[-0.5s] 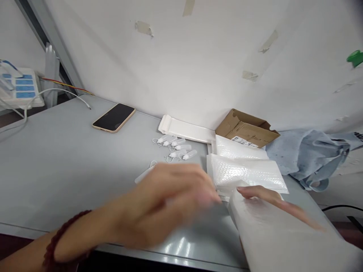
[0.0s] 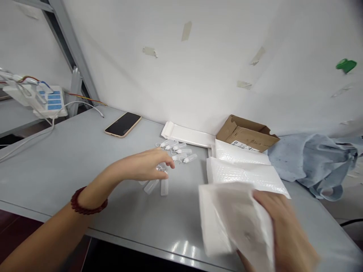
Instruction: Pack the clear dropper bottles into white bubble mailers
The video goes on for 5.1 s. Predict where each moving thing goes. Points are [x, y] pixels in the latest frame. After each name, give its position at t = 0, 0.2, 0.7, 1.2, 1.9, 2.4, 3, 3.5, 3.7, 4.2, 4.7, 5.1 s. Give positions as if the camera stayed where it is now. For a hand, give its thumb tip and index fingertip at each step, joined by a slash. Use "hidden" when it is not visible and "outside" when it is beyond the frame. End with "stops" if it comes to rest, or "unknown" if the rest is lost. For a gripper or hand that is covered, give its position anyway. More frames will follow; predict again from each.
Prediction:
white bubble mailer: [241, 227] [216, 207] [213, 198] [216, 210] [216, 214] [221, 215] [218, 211] [219, 211] [227, 223] [233, 228] [230, 211] [234, 218]
clear dropper bottle: [151, 185] [171, 182] [177, 141] [185, 195] hidden hidden hidden hidden hidden hidden [187, 175] [166, 181]
left hand: [167, 173]/[174, 170] [162, 181]/[173, 182] [180, 145]/[180, 144] [184, 197]/[183, 205] [182, 198]/[179, 211] [189, 200]/[185, 215] [178, 158]/[176, 165] [189, 194]/[185, 204] [187, 212]/[186, 226] [185, 220]/[181, 227] [174, 165]/[171, 172] [163, 162]/[156, 165]
right hand: [239, 223]/[243, 191] [221, 214]/[214, 187] [219, 209]/[213, 181] [210, 218]/[199, 184] [208, 222]/[196, 186] [208, 219]/[197, 185] [209, 220]/[198, 184] [209, 217]/[200, 180] [205, 224]/[191, 187] [202, 233]/[187, 190] [216, 217]/[204, 178] [239, 227]/[227, 184]

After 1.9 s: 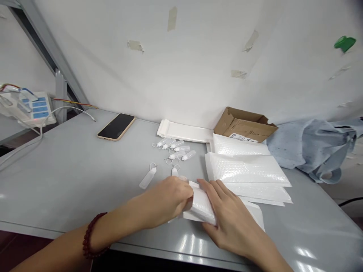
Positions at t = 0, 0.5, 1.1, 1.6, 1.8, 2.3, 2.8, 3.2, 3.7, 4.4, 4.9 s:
white bubble mailer: [218, 209] [224, 211] [220, 207] [221, 206] [230, 218] [237, 224] [233, 207] [232, 214] [215, 215] [223, 221] [223, 223]
clear dropper bottle: hidden hidden hidden hidden hidden hidden [186, 174] [165, 182] [162, 181] stops
left hand: [182, 197]/[180, 211] [189, 198]/[186, 214] [175, 157]/[174, 165] [189, 193]/[185, 203] [189, 211]/[189, 224] [188, 217]/[184, 226] [171, 165]/[169, 172] [160, 162]/[153, 166] [188, 210]/[173, 223] [182, 205]/[172, 216] [183, 217]/[176, 222]
right hand: [211, 218]/[196, 183] [210, 215]/[197, 182] [212, 216]/[197, 181] [211, 213]/[199, 177] [207, 221]/[191, 185] [205, 229]/[187, 188] [218, 213]/[203, 175] [241, 221]/[226, 179] [202, 237]/[194, 187] [194, 206]/[194, 213] [191, 202]/[183, 193]

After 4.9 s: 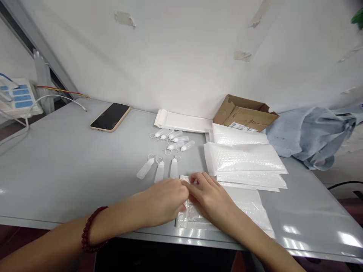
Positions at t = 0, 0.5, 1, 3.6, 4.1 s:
white bubble mailer: [222, 209] [217, 207] [217, 206] [247, 137] [247, 137]
white bubble mailer: [183, 122] [183, 122] [183, 122] [188, 121] [196, 105]
right hand: [190, 191]/[182, 183] [210, 227]/[206, 194] [248, 219]/[236, 198] [277, 210]/[270, 198] [231, 152]/[241, 135]

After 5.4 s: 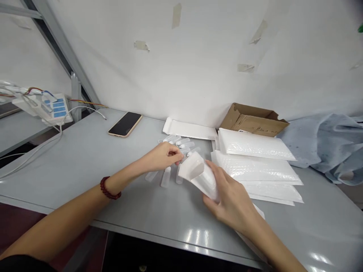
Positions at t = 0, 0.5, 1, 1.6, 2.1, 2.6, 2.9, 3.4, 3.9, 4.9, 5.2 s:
white bubble mailer: [221, 195] [222, 194] [216, 200] [217, 199] [216, 200] [217, 202] [219, 203] [218, 202] [218, 202] [220, 213] [220, 215]
clear dropper bottle: [166, 178] [166, 178] [166, 178] [166, 178] [166, 161] [184, 168] hidden hidden hidden hidden hidden
clear dropper bottle: [180, 174] [178, 160] [188, 163] hidden hidden hidden hidden hidden hidden hidden hidden
clear dropper bottle: [151, 175] [151, 175] [151, 175] [151, 175] [151, 175] [151, 175] [151, 175] [162, 169] [171, 163] hidden hidden
left hand: [183, 158]/[178, 167] [171, 159]/[183, 161] [175, 162]/[190, 168] [171, 166]/[167, 164] [171, 153]/[170, 145] [182, 168]/[185, 165] [188, 175]/[192, 178] [177, 170]/[181, 172] [174, 160]/[175, 156] [189, 186]/[193, 186] [189, 178]/[192, 181]
right hand: [208, 192]/[205, 162] [210, 189]/[210, 159] [201, 197]/[204, 162] [201, 193]/[206, 161] [200, 193]/[205, 162] [199, 193]/[203, 163] [199, 193]/[203, 163] [198, 196]/[201, 165] [197, 195]/[201, 164] [196, 191]/[196, 168] [206, 177]/[203, 186]

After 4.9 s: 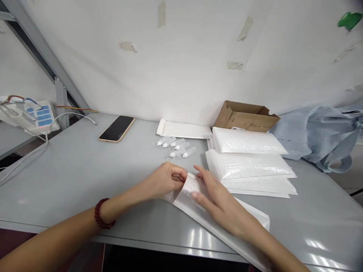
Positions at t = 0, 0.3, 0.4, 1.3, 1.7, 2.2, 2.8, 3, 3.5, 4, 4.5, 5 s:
white bubble mailer: [218, 213] [218, 215] [218, 214] [205, 203] [206, 204] [218, 206] [264, 171] [258, 168] [249, 165] [253, 168] [263, 168] [263, 168]
left hand: [186, 188]/[191, 188] [186, 179]/[189, 183] [185, 178]/[189, 183] [171, 175]/[163, 176] unknown
right hand: [193, 192]/[192, 169] [203, 177]/[201, 186] [203, 176]/[201, 185] [184, 213]/[176, 198] [185, 227]/[177, 196] [209, 203]/[197, 205] [324, 143]/[307, 141] [323, 149]/[305, 150] [281, 153]/[279, 154] [290, 143]/[283, 143] [211, 208]/[223, 221] [198, 207]/[211, 219]

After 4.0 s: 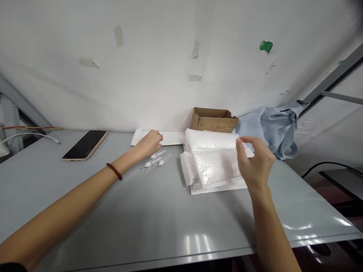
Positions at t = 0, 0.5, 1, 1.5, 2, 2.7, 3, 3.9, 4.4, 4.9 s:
white bubble mailer: [162, 138] [162, 137] [160, 136] [136, 126] [166, 203] [171, 222] [179, 218] [172, 219] [171, 219] [176, 218]
clear dropper bottle: [136, 152] [136, 152] [136, 152] [136, 152] [136, 152] [136, 152] [136, 152] [135, 149] [137, 172] [139, 172]
left hand: [162, 144]/[162, 144] [162, 144]/[161, 148] [160, 143]/[161, 147] [138, 134]/[145, 135] [153, 221]/[163, 212] [151, 191]/[145, 191] [151, 201]/[158, 195] [131, 151]/[133, 148] [136, 173]/[141, 175] [136, 173]/[140, 175]
right hand: [241, 141]/[238, 141] [177, 212]/[191, 222] [168, 214]/[183, 222] [173, 200]/[172, 202] [167, 192]/[169, 172] [163, 191]/[162, 189] [171, 189]/[148, 203] [173, 196]/[154, 200] [162, 196]/[166, 172] [160, 212]/[165, 175]

